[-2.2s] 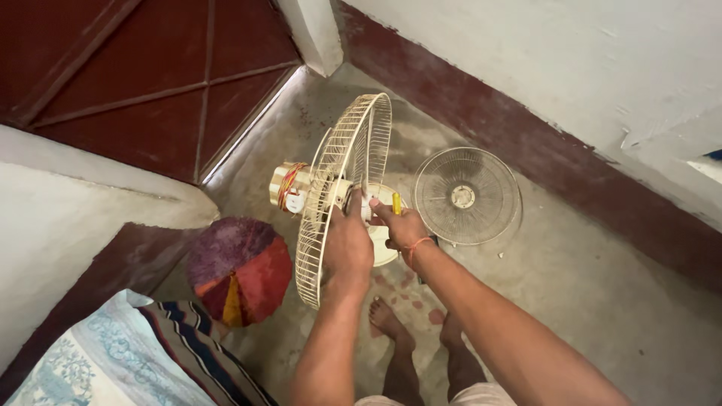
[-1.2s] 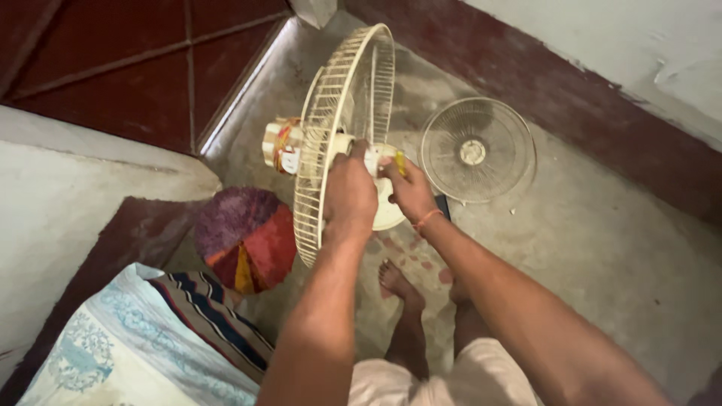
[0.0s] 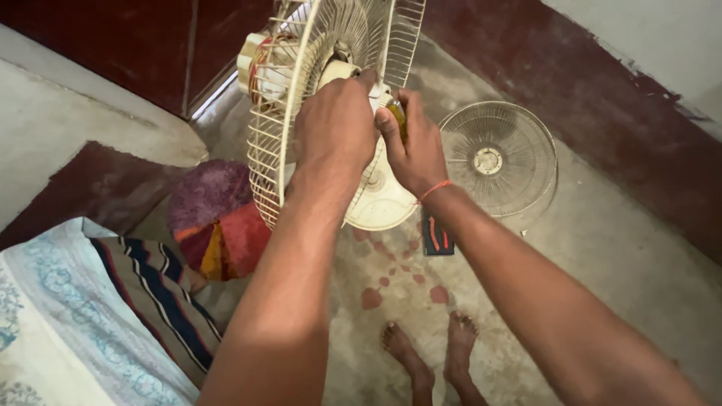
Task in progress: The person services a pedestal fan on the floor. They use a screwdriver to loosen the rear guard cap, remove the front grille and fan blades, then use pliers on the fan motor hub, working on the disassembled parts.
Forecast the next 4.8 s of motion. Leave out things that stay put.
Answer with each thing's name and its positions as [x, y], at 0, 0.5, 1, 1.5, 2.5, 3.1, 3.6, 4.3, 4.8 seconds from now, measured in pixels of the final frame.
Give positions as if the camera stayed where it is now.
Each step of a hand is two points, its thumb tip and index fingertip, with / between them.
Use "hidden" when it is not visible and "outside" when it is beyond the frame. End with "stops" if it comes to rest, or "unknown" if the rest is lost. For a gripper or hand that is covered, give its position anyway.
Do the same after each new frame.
yellow-handled screwdriver: [397, 117] [401, 116] [405, 115] [411, 141] [405, 155] [429, 133] [399, 140] [394, 132] [387, 123]
round white blade cap: [384, 99] [378, 114] [387, 113] [382, 110] [384, 115] [383, 114] [380, 114] [380, 116] [375, 106]
left hand: [361, 110]/[372, 74] [355, 112]/[366, 85] [366, 110]/[365, 96] [359, 109]/[366, 99] [357, 119]/[368, 92] [355, 115]/[367, 89] [358, 115]/[362, 92] [355, 120]/[361, 88] [351, 112]/[360, 78]
right hand: [380, 112]/[395, 95] [395, 105]/[380, 137] [391, 108]/[384, 136] [396, 147]/[390, 104] [403, 169]/[391, 105] [411, 140]/[409, 93] [381, 146]/[386, 101] [379, 141]/[384, 97] [381, 135]/[384, 90]

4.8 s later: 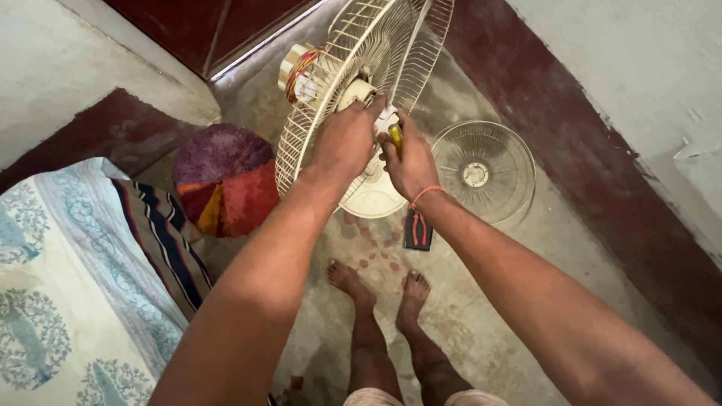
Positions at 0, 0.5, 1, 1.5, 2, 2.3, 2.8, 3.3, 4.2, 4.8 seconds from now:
yellow-handled screwdriver: [396, 136] [417, 123] [413, 135] [412, 129] [396, 120] [402, 117] [416, 125] [434, 143] [407, 117] [411, 119]
round white blade cap: [389, 122] [391, 123] [393, 126] [389, 125] [384, 124] [382, 117] hidden hidden [357, 375] [357, 375]
left hand: [369, 124]/[381, 97] [371, 119]/[381, 100] [368, 126]/[382, 97] [361, 138]/[376, 96] [366, 130]/[374, 92] [359, 122]/[372, 88] [364, 127]/[371, 93] [361, 125]/[371, 92] [365, 133]/[367, 94] [357, 144]/[359, 94]
right hand: [389, 146]/[399, 109] [400, 113]/[393, 129] [390, 131]/[401, 126] [387, 134]/[398, 122] [375, 146]/[397, 107] [381, 121]/[394, 114] [401, 122]/[404, 132] [421, 146]/[416, 149] [381, 130]/[383, 101] [402, 128]/[381, 98]

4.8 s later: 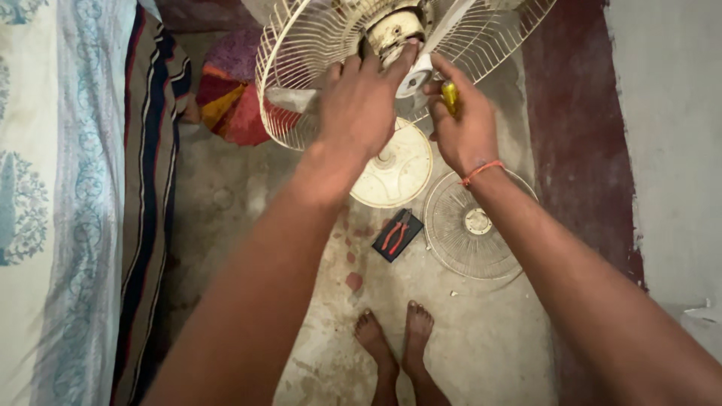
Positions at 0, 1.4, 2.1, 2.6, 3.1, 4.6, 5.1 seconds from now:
yellow-handled screwdriver: [450, 98] [249, 334] [263, 328] [270, 289] [394, 233] [442, 226] [411, 230]
round white blade cap: [261, 334] [261, 334] [261, 333] [261, 294] [377, 226] [430, 217] [414, 222]
left hand: [380, 92]/[413, 37] [325, 387]/[315, 373] [255, 339]/[239, 319] [259, 289]/[265, 284] [377, 220]/[380, 203] [427, 208]/[429, 212] [408, 219]/[415, 217]
right hand: [435, 104]/[433, 56] [250, 343]/[240, 337] [265, 334]/[253, 325] [263, 304]/[262, 287] [371, 239]/[380, 215] [429, 223]/[432, 224] [413, 235]/[412, 227]

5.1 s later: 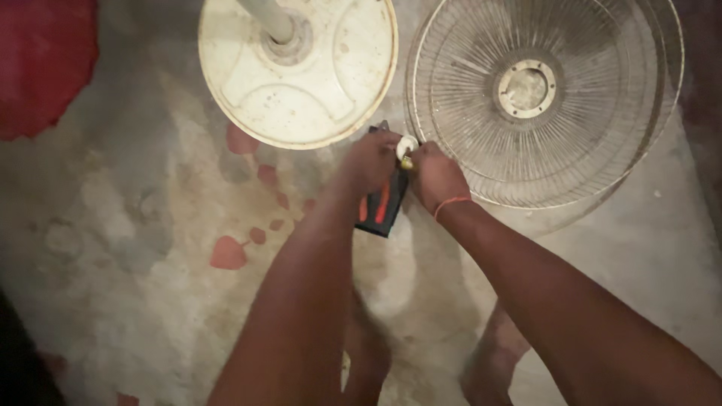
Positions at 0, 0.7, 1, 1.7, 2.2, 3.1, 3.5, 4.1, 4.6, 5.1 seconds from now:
yellow-handled screwdriver: [406, 164] [447, 23] hidden hidden hidden hidden hidden hidden hidden hidden
left hand: [392, 147]/[404, 136] [379, 36]/outside unknown
right hand: [413, 173]/[406, 157] [445, 42]/outside unknown

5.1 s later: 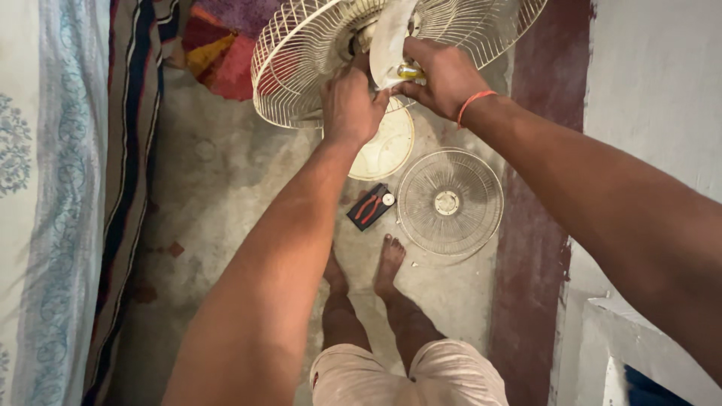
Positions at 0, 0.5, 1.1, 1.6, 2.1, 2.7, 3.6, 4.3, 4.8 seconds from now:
yellow-handled screwdriver: [410, 72] [405, 70] [400, 68] [404, 73] [403, 73] [402, 74] [425, 102] [516, 172] [548, 192]
white three-blade fan propeller: [390, 73] [385, 74] [385, 73] [390, 74] [389, 77] [389, 78] [405, 115] [475, 204] [524, 210]
left hand: [387, 90]/[372, 55] [390, 92]/[374, 53] [390, 96]/[377, 67] [390, 98]/[376, 64] [390, 98]/[375, 67] [390, 100]/[377, 68] [393, 127]/[385, 94] [464, 163]/[463, 139] [482, 191]/[481, 166]
right hand: [400, 91]/[404, 58] [401, 92]/[399, 58] [404, 93]/[391, 62] [404, 95]/[394, 66] [406, 95]/[393, 66] [404, 96]/[395, 62] [418, 127]/[420, 99] [496, 182]/[500, 168] [522, 201]/[535, 193]

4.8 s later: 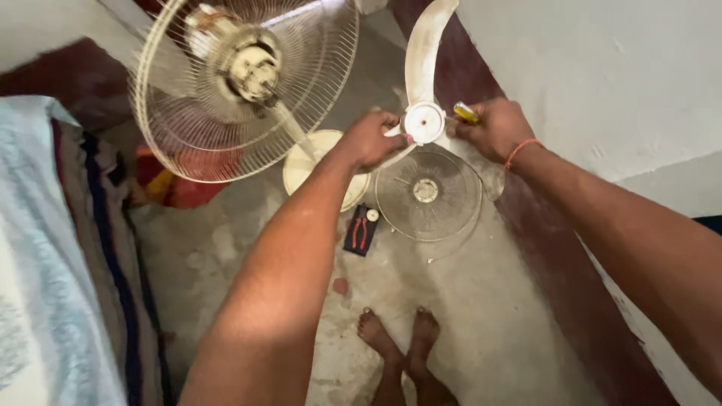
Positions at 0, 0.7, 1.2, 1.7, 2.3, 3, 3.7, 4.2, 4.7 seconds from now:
yellow-handled screwdriver: [466, 113] [460, 148] [451, 168] [446, 185] [452, 166] [398, 93] [303, 66] [265, 57] [264, 37]
white three-blade fan propeller: [424, 122] [434, 155] [430, 174] [427, 188] stops
left hand: [412, 143]/[402, 126] [416, 173]/[419, 150] [416, 184]/[417, 171] [413, 201]/[412, 190] [417, 175]/[416, 155] [385, 110]/[384, 71] [309, 88]/[290, 53] [261, 91]/[247, 60] [266, 76]/[241, 22]
right hand: [449, 132]/[458, 121] [447, 160]/[457, 152] [439, 176]/[446, 173] [438, 194]/[445, 190] [447, 169]/[447, 159] [401, 101]/[391, 72] [308, 70]/[282, 51] [269, 63]/[272, 57] [267, 48]/[267, 18]

